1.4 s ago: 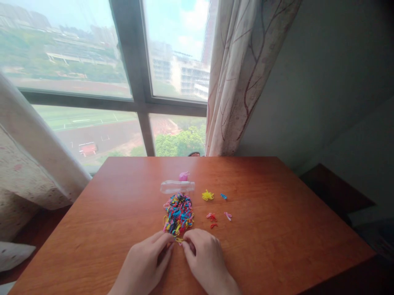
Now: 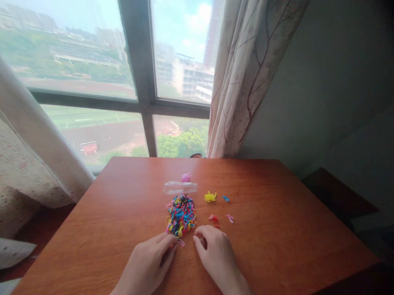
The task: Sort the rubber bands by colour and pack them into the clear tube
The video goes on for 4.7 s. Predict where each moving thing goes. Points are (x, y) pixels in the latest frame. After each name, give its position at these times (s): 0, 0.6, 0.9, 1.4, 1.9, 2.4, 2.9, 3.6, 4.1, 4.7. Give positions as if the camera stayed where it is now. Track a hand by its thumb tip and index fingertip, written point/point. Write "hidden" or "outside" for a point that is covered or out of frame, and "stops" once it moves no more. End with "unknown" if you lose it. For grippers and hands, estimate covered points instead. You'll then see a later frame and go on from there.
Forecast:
blue rubber band: (172, 238) (172, 238) (171, 240) (172, 238) (176, 241) (195, 221) (229, 196) (228, 198) (228, 198) hidden
pink rubber band: (182, 243) (182, 243) (182, 243) (182, 242) (183, 242) (183, 245) (182, 245) (182, 244) (190, 238) (232, 218)
left hand: (172, 246)/(179, 248) (170, 241)/(176, 233) (168, 243)/(175, 237) (165, 244)/(170, 241) (166, 246)/(171, 244) (188, 224)/(188, 226) (225, 199)/(223, 194) (207, 200)/(206, 202) (177, 244)/(180, 245) (177, 245)/(182, 246)
right hand: (200, 237)/(196, 241) (191, 247)/(188, 252) (192, 247)/(188, 253) (192, 247)/(189, 253) (190, 248)/(189, 253) (188, 247)/(185, 253) (188, 250)/(185, 254) (189, 247)/(186, 252) (196, 241)/(193, 246) (236, 222)/(234, 226)

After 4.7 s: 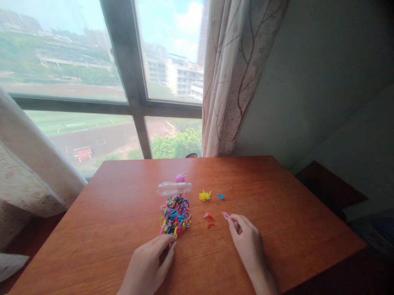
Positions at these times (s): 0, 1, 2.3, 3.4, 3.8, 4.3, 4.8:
left hand: (171, 246)/(177, 247) (170, 243)/(174, 243) (168, 243)/(174, 242) (167, 245)/(175, 244) (167, 245)/(175, 243) (167, 243)/(175, 235) (167, 243)/(173, 240)
right hand: (230, 219)/(229, 223) (208, 232)/(204, 237) (190, 241)/(186, 246) (215, 230)/(209, 232) (204, 237)/(198, 237) (184, 245)/(181, 250) (185, 244)/(181, 250)

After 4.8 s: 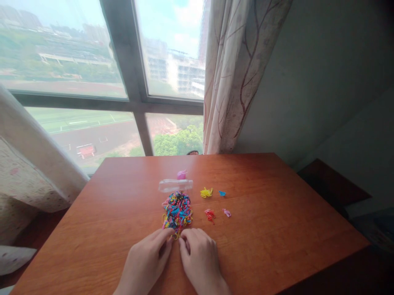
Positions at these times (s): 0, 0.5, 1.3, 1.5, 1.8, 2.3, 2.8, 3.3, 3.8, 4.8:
yellow rubber band: (179, 234) (192, 225) (207, 198) (206, 197) (208, 195) (207, 194) (207, 194) hidden hidden hidden
yellow rubber band: (175, 237) (174, 240) (175, 242) (176, 242) (176, 241) (175, 242) (199, 206) (206, 191) (206, 192) hidden
left hand: (168, 239)/(175, 236) (168, 241)/(173, 241) (169, 242)/(174, 243) (169, 242)/(174, 244) (169, 242)/(173, 244) (169, 242)/(174, 244) (195, 206)/(197, 209) (206, 193)/(208, 194) (191, 196)/(194, 197) (164, 234)/(170, 229)
right hand: (186, 240)/(182, 245) (201, 229)/(197, 234) (213, 200)/(212, 204) (211, 201)/(210, 204) (213, 198)/(212, 202) (212, 197)/(212, 201) (204, 227)/(200, 231) (195, 246)/(188, 249) (194, 246)/(188, 249) (188, 225)/(182, 216)

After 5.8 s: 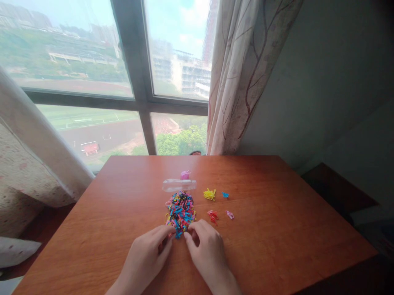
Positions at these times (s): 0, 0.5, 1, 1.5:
blue rubber band: (186, 230) (185, 232) (226, 197) (226, 196)
right hand: (190, 233)/(189, 236) (190, 235)/(186, 239) (230, 202)/(228, 205) (234, 199)/(231, 201)

